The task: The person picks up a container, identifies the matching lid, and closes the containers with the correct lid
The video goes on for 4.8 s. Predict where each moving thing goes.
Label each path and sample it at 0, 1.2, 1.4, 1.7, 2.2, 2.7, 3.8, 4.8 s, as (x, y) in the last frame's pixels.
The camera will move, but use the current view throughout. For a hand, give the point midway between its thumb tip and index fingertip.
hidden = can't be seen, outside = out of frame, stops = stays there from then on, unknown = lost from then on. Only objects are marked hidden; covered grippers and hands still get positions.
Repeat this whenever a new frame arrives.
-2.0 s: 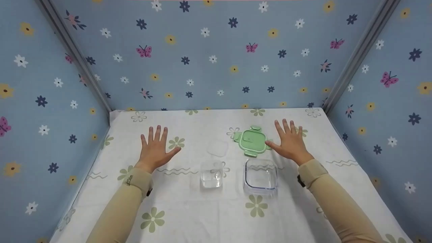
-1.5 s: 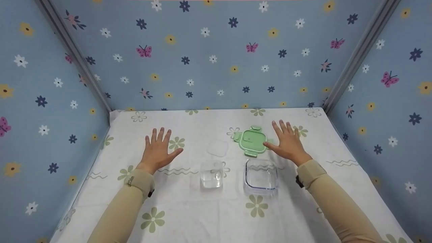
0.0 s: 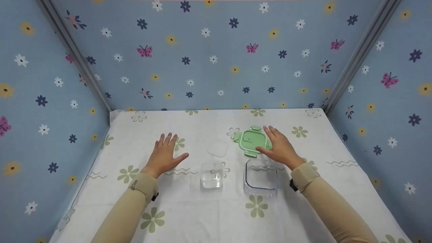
left hand: (177, 142) (184, 144) (185, 145) (186, 146) (187, 147) (189, 147) (191, 149) (196, 157)
right hand: (256, 135) (247, 137) unknown

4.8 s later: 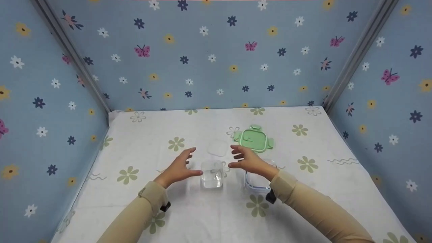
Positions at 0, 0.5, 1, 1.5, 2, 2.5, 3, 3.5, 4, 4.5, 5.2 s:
left hand: (196, 157) (198, 160) (199, 165) (201, 167) (203, 168) stops
right hand: (224, 152) (221, 156) (219, 159) (217, 164) (216, 166) (215, 168) (214, 167) (214, 155) (213, 145) (213, 138) (214, 138)

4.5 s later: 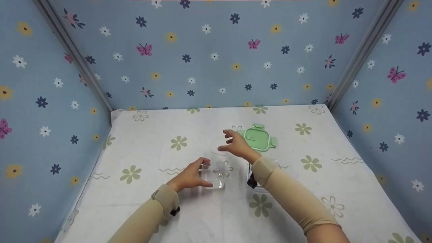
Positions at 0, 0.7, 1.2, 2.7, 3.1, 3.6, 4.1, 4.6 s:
right hand: (215, 137) (217, 137) (219, 140) (220, 145) stops

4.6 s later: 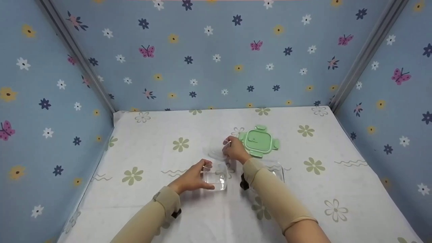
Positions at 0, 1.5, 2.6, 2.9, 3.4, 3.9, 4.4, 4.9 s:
small translucent square plastic lid: (216, 146) (219, 142) (221, 146) (222, 148) (221, 152) (219, 158) (219, 163) (218, 164)
left hand: (209, 172) (209, 172) (210, 171) (210, 168) (206, 157) (207, 155) (210, 157) (211, 160)
right hand: (219, 145) (222, 141) (223, 145) (225, 146) (225, 150) (224, 153) (224, 156) (223, 159)

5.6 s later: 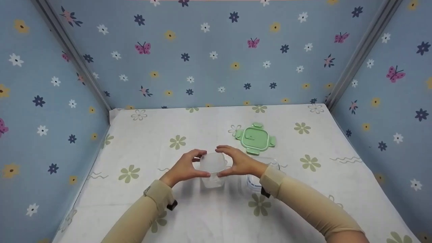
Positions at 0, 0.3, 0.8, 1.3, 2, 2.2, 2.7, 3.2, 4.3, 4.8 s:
left hand: (205, 160) (206, 163) (206, 167) (206, 168) (205, 167) (205, 167) (206, 167) (205, 167) (205, 169) (205, 171)
right hand: (212, 159) (211, 162) (211, 166) stops

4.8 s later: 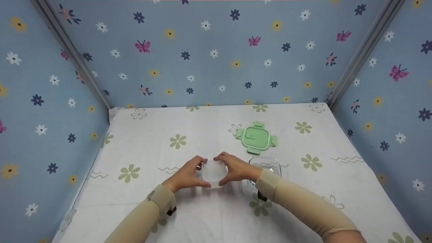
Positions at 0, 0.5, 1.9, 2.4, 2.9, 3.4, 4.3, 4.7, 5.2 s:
left hand: (205, 171) (206, 169) (206, 168) (205, 168) (204, 166) (201, 163) (203, 159) stops
right hand: (211, 168) (210, 167) (213, 166) (213, 166) (215, 165) (218, 163) (216, 160) (214, 157) (213, 157)

